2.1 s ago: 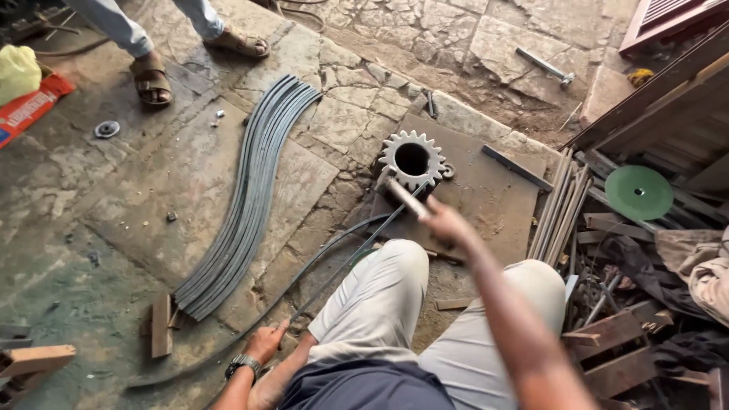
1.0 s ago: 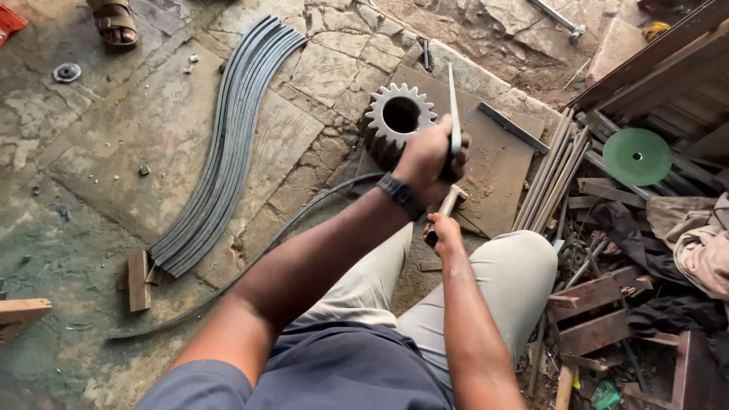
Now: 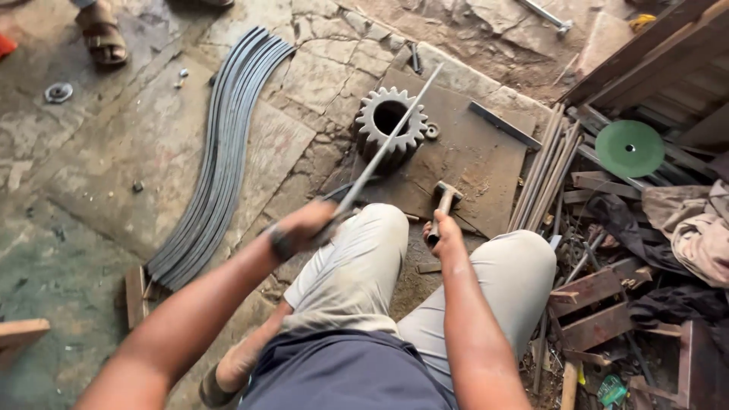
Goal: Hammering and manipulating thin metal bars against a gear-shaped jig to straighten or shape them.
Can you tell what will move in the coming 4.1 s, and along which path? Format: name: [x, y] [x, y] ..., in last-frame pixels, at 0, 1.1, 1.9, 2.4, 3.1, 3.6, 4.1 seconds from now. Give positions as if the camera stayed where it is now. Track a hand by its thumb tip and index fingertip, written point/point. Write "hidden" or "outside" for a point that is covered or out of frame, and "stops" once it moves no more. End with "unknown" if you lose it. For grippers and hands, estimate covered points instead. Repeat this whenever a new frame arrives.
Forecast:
thin grey metal bar: [367, 173] [322, 221] [417, 109] [338, 193] [329, 224] [333, 225] [343, 220]
metal-handled hammer: [443, 207] [437, 157] [436, 205] [437, 225] stops
left hand: [337, 206]/[341, 217] [251, 306]/[253, 319] [408, 116]/[429, 141] [333, 205]/[334, 222] [322, 241]/[317, 249] [324, 242]/[321, 249] [338, 224]/[333, 243]
right hand: [436, 210]/[431, 218] [427, 197]/[441, 195] [422, 212]/[434, 217] [434, 165]/[449, 152] [395, 199]/[397, 185] [367, 172]/[366, 159] [476, 173]/[477, 163]

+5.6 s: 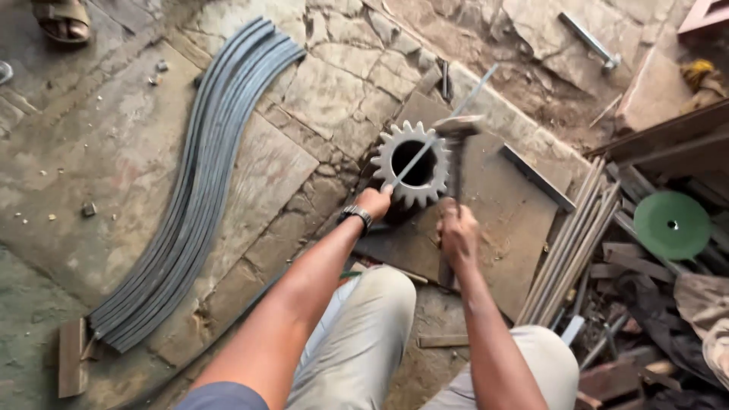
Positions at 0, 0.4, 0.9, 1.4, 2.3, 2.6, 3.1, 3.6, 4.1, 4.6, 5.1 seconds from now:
thin grey metal bar: [387, 192] [383, 191] [363, 205] [348, 199] [316, 221] [296, 220] [266, 233] [254, 238] [246, 225] [238, 228] [303, 209]
metal-handled hammer: [454, 182] [509, 170] [628, 258] [614, 155] [430, 184] [568, 148] [451, 158] [437, 182] [448, 158] [512, 153] [603, 158]
left hand: [390, 183]/[377, 197] [384, 187]/[372, 204] [367, 198]/[353, 213] [350, 195]/[337, 209] [322, 216]/[310, 232] [309, 212]/[294, 228] [293, 221]/[277, 239] [280, 222]/[265, 240] [272, 213]/[254, 236] [267, 217]/[248, 238] [326, 200]/[312, 216]
right hand: [448, 200]/[444, 212] [462, 199]/[460, 203] [519, 233]/[515, 192] [526, 209]/[509, 200] [432, 204]/[445, 209] [497, 201]/[484, 204] [454, 196]/[444, 211] [439, 204]/[435, 225] [449, 195]/[448, 205] [471, 200]/[464, 205] [548, 209]/[522, 215]

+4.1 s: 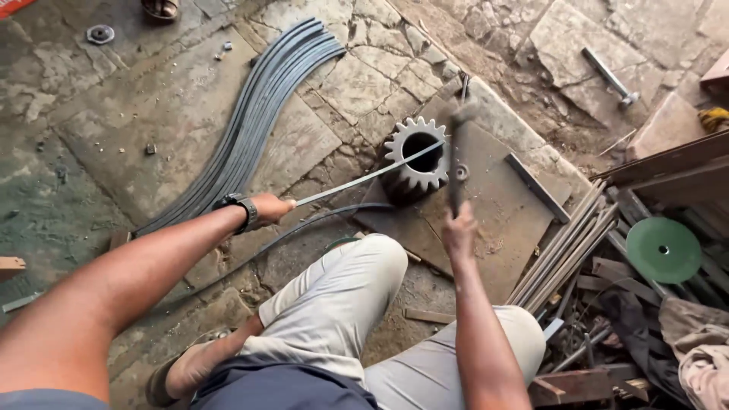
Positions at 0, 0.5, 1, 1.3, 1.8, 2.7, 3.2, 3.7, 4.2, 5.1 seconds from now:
thin grey metal bar: [271, 211] [264, 212] [322, 208] [375, 204] [385, 204] [340, 210] [315, 217] [295, 205] [267, 199] [251, 177]
metal-handled hammer: [457, 171] [512, 167] [589, 174] [589, 259] [452, 191] [566, 179] [482, 160] [458, 176] [431, 188] [455, 189]
left hand: [296, 204]/[276, 223] [291, 206]/[271, 224] [343, 202]/[329, 216] [398, 188]/[384, 208] [402, 191]/[387, 204] [360, 198]/[344, 209] [342, 200]/[326, 218] [323, 200]/[308, 209] [295, 192]/[275, 210] [281, 176]/[264, 187]
right hand: [454, 201]/[453, 212] [473, 203]/[466, 211] [539, 215]/[517, 222] [533, 257]/[522, 235] [448, 206]/[451, 214] [499, 196]/[489, 185] [469, 190]/[461, 199] [448, 195]/[444, 211] [426, 206]/[428, 218] [447, 210]/[445, 226]

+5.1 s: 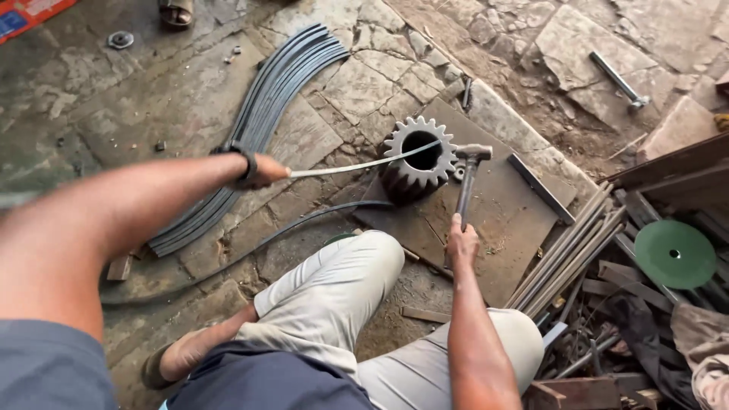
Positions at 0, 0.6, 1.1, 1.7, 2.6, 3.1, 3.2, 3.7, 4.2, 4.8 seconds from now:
thin grey metal bar: [262, 173] [283, 183] [277, 170] [265, 184] [266, 265] [270, 264] [268, 266] [265, 267] [270, 262] [284, 244]
metal-handled hammer: [465, 194] [502, 183] [529, 141] [470, 215] [495, 258] [495, 258] [495, 258] [495, 258] [495, 258] [525, 278]
left hand: [291, 173]/[274, 184] [311, 178]/[289, 191] [311, 171]/[287, 185] [295, 181]/[274, 192] [255, 272]/[255, 263] [258, 276]/[259, 267] [257, 278]/[259, 270] [258, 276]/[258, 269] [304, 241]/[305, 239] [307, 234]/[307, 232]
right hand: [456, 214]/[454, 231] [461, 197]/[459, 201] [484, 187]/[477, 190] [449, 241]/[456, 249] [419, 224]/[417, 215] [414, 226]/[409, 213] [407, 225]/[399, 212] [399, 223]/[395, 215] [442, 218]/[441, 211] [512, 280]/[518, 290]

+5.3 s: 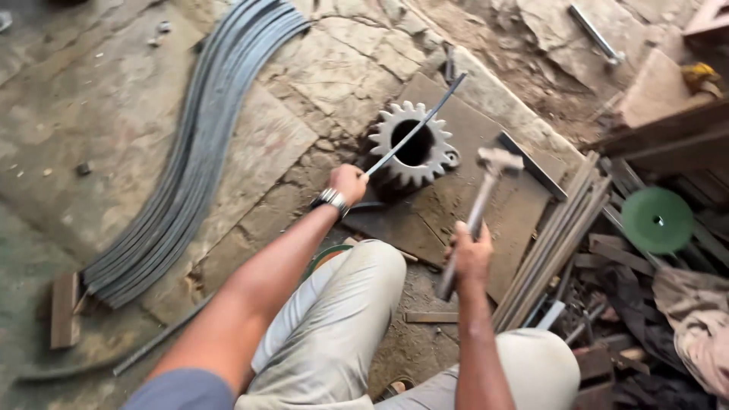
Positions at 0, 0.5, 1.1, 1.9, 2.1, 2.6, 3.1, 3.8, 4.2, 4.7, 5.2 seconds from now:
thin grey metal bar: [319, 208] [342, 192] [334, 208] [314, 227] [311, 232] [309, 240] [308, 247] [272, 256] [221, 284] [225, 292] [229, 293]
metal-handled hammer: [478, 211] [638, 259] [441, 210] [463, 196] [488, 184] [657, 199] [535, 154] [467, 224] [467, 247] stops
left hand: [369, 178]/[365, 176] [387, 166]/[374, 174] [375, 176]/[361, 179] [360, 195]/[354, 199] [351, 207]/[348, 217] [337, 220]/[325, 239] [335, 225]/[324, 240] [315, 233]/[312, 237] [231, 275]/[231, 281] [234, 288]/[232, 286] [235, 295]/[230, 292]
right hand: [461, 227]/[473, 223] [539, 243]/[583, 225] [431, 227]/[451, 212] [444, 218]/[471, 203] [465, 211]/[495, 196] [585, 208]/[603, 193] [505, 184]/[517, 167] [453, 235]/[470, 215] [398, 209]/[397, 195] [384, 226]/[381, 214] [384, 227]/[379, 216]

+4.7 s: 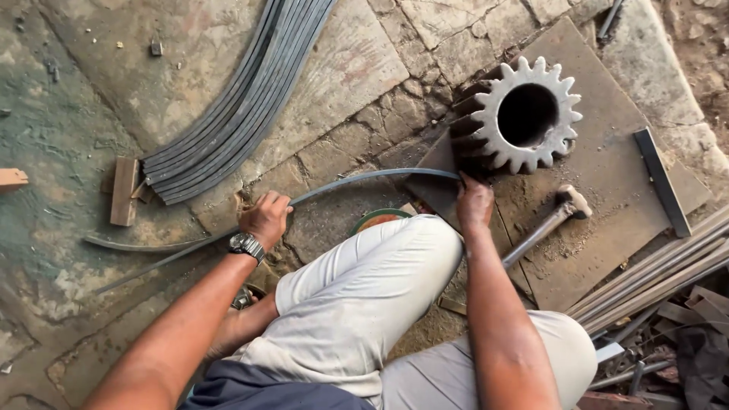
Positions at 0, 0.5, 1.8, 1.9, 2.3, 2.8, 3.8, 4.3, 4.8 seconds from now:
thin grey metal bar: [279, 210] [283, 210] [281, 215] [280, 217] [287, 216] [269, 232] [266, 233] [262, 235] [269, 232]
left hand: [289, 208]/[287, 206] [288, 213]/[284, 209] [341, 186]/[344, 184] [343, 187]/[346, 186] [347, 191]/[347, 193] [350, 196]/[350, 198] [261, 240]/[261, 235] [282, 224]/[282, 224] [241, 246]/[237, 243]
right hand: [460, 184]/[461, 170] [459, 186]/[458, 171] [457, 188]/[458, 173] [456, 187]/[457, 173] [452, 189]/[453, 175] [418, 187]/[414, 181] [427, 192]/[417, 180] [429, 194]/[417, 178] [426, 186]/[415, 176]

